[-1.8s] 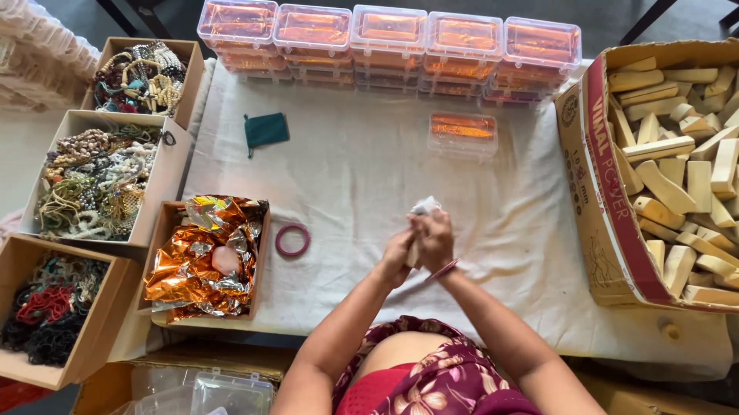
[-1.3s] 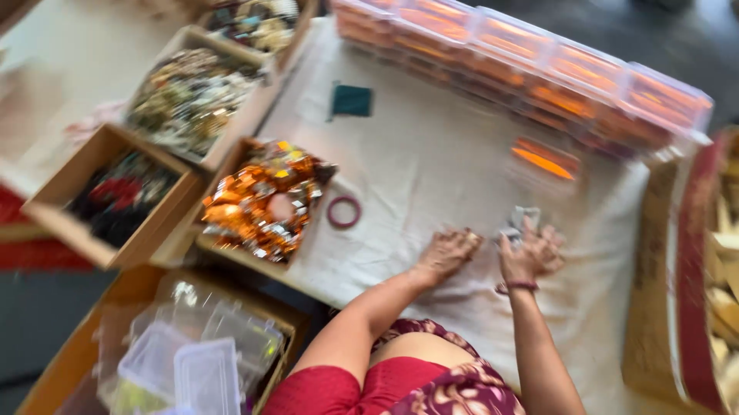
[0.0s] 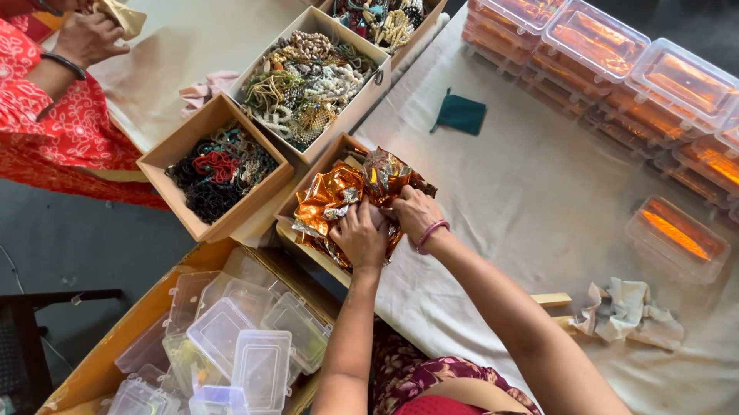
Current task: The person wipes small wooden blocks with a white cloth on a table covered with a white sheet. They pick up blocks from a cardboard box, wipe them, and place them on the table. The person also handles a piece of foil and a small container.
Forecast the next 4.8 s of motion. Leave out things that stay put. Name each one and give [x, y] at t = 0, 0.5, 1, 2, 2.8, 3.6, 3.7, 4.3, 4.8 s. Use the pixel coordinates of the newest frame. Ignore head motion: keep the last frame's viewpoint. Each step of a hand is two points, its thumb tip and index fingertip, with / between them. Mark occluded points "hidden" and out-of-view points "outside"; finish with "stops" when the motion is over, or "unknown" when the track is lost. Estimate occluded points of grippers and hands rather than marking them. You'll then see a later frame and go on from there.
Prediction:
orange and silver foil sheet: [398, 184] [409, 209] [453, 236] [502, 265] [494, 271] [478, 289] [470, 282] [505, 279] [510, 268]
small pale wooden block: [551, 301] [551, 301] [551, 301] [551, 301] [551, 301] [559, 314] [563, 311] [581, 309] [596, 311]
small pale wooden block: [563, 325] [563, 325] [563, 325] [593, 361] hidden [601, 342] [604, 340] [616, 339] [615, 340]
left hand: [386, 214]/[364, 198] [385, 213]/[359, 199] [386, 215]/[362, 203] [492, 251]/[488, 247] [488, 263]/[505, 247] [482, 290]/[492, 278] [482, 285]/[481, 267] [536, 306]/[531, 256] [527, 286]/[530, 262]
right hand: [395, 211]/[392, 206] [423, 228]/[424, 225] [501, 268]/[500, 261] [540, 345]/[555, 325] [575, 334]/[582, 330] [562, 332]/[565, 306] [555, 333]/[569, 304] [558, 332]/[583, 313] [564, 333]/[569, 330]

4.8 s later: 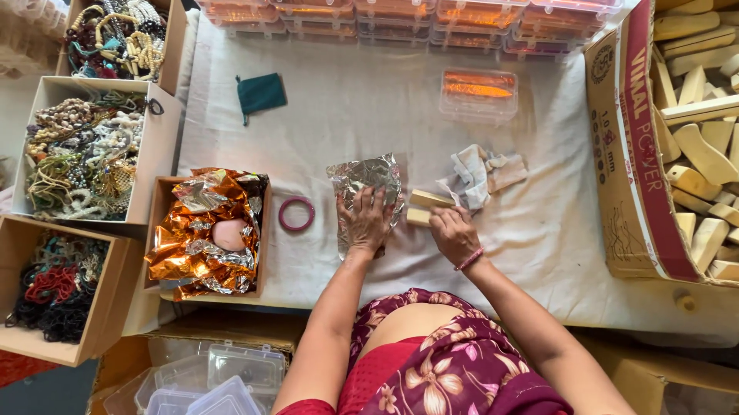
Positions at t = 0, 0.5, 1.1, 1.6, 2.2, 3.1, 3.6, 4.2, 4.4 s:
orange and silver foil sheet: [368, 202] [367, 202] [367, 206] [368, 207] [379, 200] [386, 202] [386, 202] [390, 196] [390, 195]
small pale wooden block: [431, 199] [431, 199] [431, 199] [427, 194] [389, 200] [388, 217] [391, 218] [396, 214] hidden
small pale wooden block: [421, 217] [426, 209] [420, 212] [425, 202] [389, 210] [389, 226] [392, 227] hidden hidden
left hand: [392, 205]/[381, 186] [398, 225]/[381, 191] [400, 237]/[383, 195] [401, 238]/[383, 197] [413, 238]/[403, 206] [384, 238]/[382, 217] [387, 239]/[386, 217] [397, 232]/[390, 215] [391, 216]/[388, 214]
right hand: [432, 224]/[434, 220] [434, 222]/[451, 186] [432, 218]/[432, 208] [434, 208]/[440, 194] [395, 224]/[406, 206] [400, 238]/[401, 214] [407, 257]/[406, 229] [416, 218]/[420, 217] [418, 213]/[421, 212]

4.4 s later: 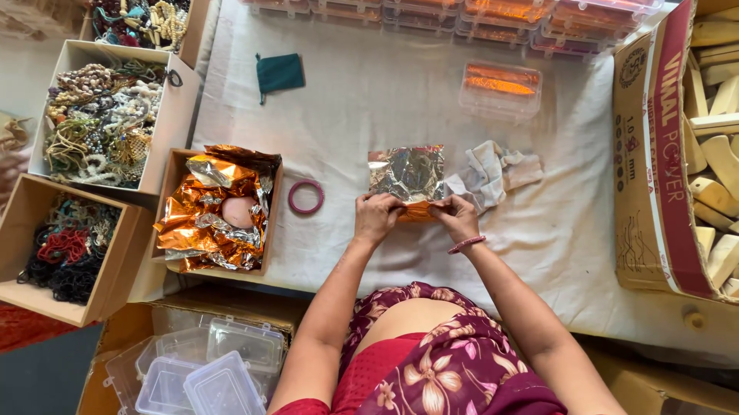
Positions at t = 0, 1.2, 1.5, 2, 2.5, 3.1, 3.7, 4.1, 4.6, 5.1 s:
left hand: [406, 209]/[403, 207] [382, 184]/[380, 177] [401, 205]/[402, 197] [401, 208]/[401, 192] [402, 220]/[407, 179] [407, 215]/[402, 179] [398, 215]/[399, 180] [399, 210]/[399, 173] [398, 202]/[399, 192] [399, 196]/[402, 175]
right hand: [433, 208]/[437, 207] [418, 207]/[411, 195] [413, 205]/[413, 195] [425, 194]/[424, 185] [418, 207]/[416, 192] [415, 189]/[409, 177] [412, 205]/[408, 183] [415, 206]/[408, 183] [411, 189]/[415, 173] [417, 198]/[411, 181]

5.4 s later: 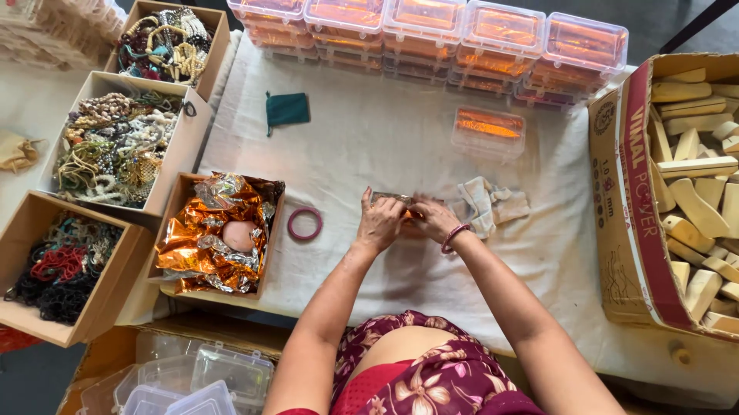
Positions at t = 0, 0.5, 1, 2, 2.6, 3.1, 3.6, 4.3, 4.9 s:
white wiping cloth: [477, 204] [477, 204] [477, 204] [501, 200] [578, 219] stops
orange and silver foil sheet: [409, 210] [409, 213] [410, 217] [415, 219] [442, 228] [470, 194] [507, 184] [491, 140] [484, 144]
left hand: [405, 218]/[402, 210] [406, 211]/[403, 203] [401, 218]/[402, 215] [396, 223]/[403, 213] [437, 232]/[436, 221] [461, 186]/[446, 172] [468, 137]/[471, 150] [471, 134]/[474, 131] [469, 155]/[471, 139]
right hand: [412, 217]/[409, 206] [412, 216]/[413, 207] [410, 223]/[411, 204] [480, 193]/[496, 188] [449, 236]/[445, 218] [482, 208]/[479, 190] [521, 199]/[523, 183] [503, 147]/[501, 132] [492, 143]/[503, 124]

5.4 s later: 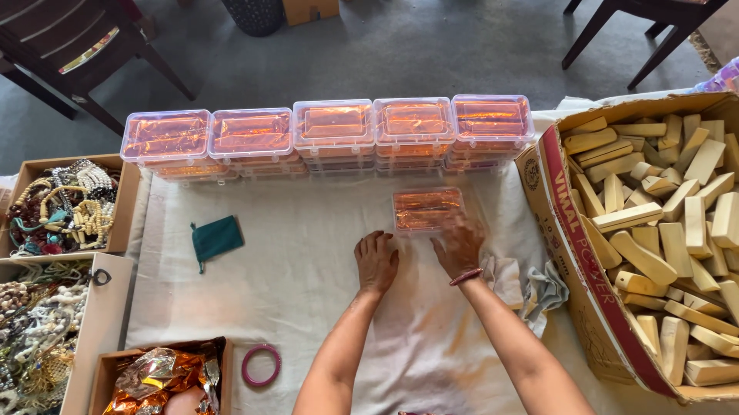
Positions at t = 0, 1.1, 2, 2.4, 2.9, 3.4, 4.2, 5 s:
white wiping cloth: [543, 295] [543, 295] [543, 295] [543, 295] [543, 295] [543, 295] [543, 295] [527, 283]
clear plastic lidded container: [428, 211] [495, 115] [514, 144] stops
small pale wooden block: hidden hidden hidden hidden hidden hidden [409, 286] [390, 313]
small pale wooden block: hidden hidden hidden hidden hidden hidden [442, 328] [425, 390]
left hand: [395, 252]/[389, 235] [398, 253]/[391, 241] [372, 284]/[365, 267] [376, 323]/[365, 286] [378, 329]/[366, 291] [381, 329]/[368, 291] [382, 340]/[371, 312] [399, 318]/[385, 296]
right hand: [433, 238]/[443, 219] [513, 130]/[507, 125] [653, 239]/[653, 234] [632, 289]/[663, 262] [646, 251]/[684, 246] [657, 253]/[674, 237] [428, 308]/[433, 295] [528, 285]/[538, 270]

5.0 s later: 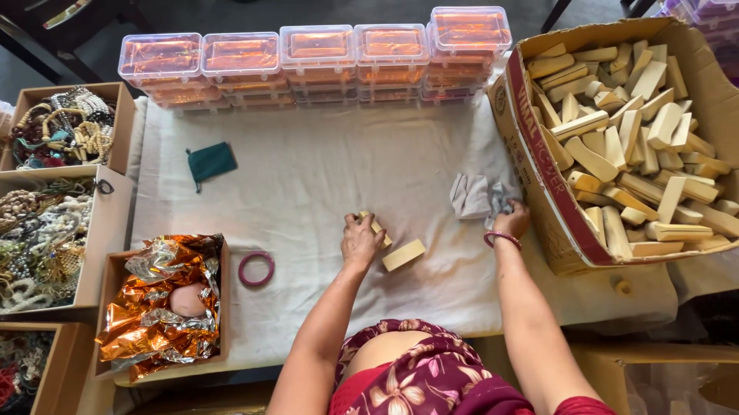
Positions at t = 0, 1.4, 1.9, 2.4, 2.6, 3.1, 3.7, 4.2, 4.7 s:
white wiping cloth: [501, 202] [432, 196] [432, 196] [417, 200] [398, 189] [402, 206] [398, 220] [409, 214] [373, 230]
off-white stained rag: [470, 196] [397, 228] [400, 218] [375, 208] [369, 205] [386, 211] hidden hidden hidden
left hand: [385, 233]/[372, 216] [390, 217]/[387, 210] [401, 229]/[395, 210] [373, 218]/[370, 203] [405, 221]/[392, 194] [398, 222]/[373, 203] [384, 209]/[382, 206] [389, 237]/[364, 205] [361, 217]/[367, 210]
right hand: [504, 210]/[512, 197] [410, 242]/[402, 231] [412, 225]/[404, 218] [428, 205]/[427, 197] [404, 197]/[395, 196] [405, 213]/[397, 208] [400, 219]/[394, 214] [416, 223]/[417, 211] [385, 243]/[373, 232]

